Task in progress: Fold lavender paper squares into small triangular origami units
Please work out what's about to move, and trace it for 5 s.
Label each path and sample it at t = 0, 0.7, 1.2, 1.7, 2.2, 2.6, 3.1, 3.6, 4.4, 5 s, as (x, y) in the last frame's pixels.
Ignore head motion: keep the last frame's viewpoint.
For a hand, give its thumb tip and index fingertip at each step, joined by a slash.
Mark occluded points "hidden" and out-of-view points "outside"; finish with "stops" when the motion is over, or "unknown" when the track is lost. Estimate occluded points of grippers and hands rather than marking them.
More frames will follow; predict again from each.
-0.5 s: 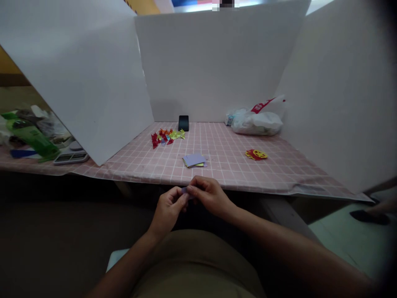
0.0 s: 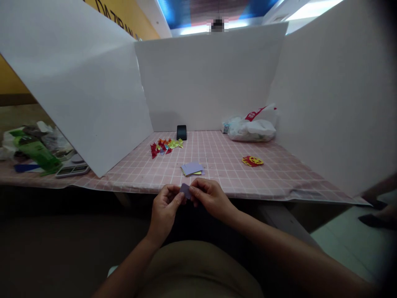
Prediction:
small folded lavender paper: (186, 191) (186, 198) (185, 203) stops
left hand: (185, 193)/(182, 193) (185, 195)/(180, 195) (183, 200)/(180, 200) (183, 204)/(180, 202) (182, 205)/(180, 202) (183, 205)/(180, 204) (183, 207)/(183, 201) (180, 204)/(182, 200) (178, 211)/(176, 213) (183, 207)/(181, 206)
right hand: (188, 189)/(193, 197) (187, 196)/(190, 193) (186, 201)/(187, 199) (187, 204)/(187, 201) (187, 203)/(188, 201) (188, 204)/(188, 200) (190, 203)/(186, 201) (189, 205)/(185, 201) (188, 209)/(192, 208) (188, 199)/(190, 199)

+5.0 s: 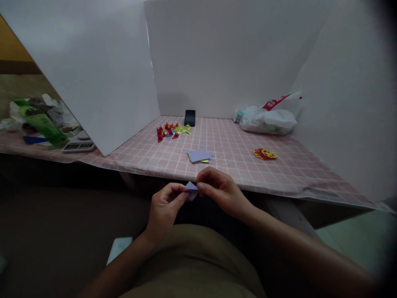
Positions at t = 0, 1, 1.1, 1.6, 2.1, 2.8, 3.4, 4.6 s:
right hand: (196, 184)/(198, 185) (195, 186)/(198, 192) (196, 186)/(198, 192) (193, 189)/(195, 191) (196, 190)/(194, 194) (195, 195)/(189, 200) (196, 189)/(196, 191) (195, 192)/(196, 194)

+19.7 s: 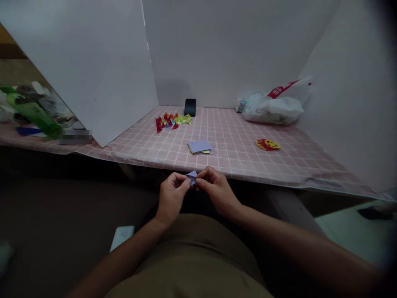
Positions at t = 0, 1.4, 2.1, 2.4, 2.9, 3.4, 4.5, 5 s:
right hand: (195, 180)/(199, 181) (194, 183)/(197, 180) (194, 184)/(194, 181) (195, 184)/(195, 180) (195, 183)/(195, 180) (199, 178)/(199, 176) (198, 179)/(197, 184) (201, 175)/(203, 180)

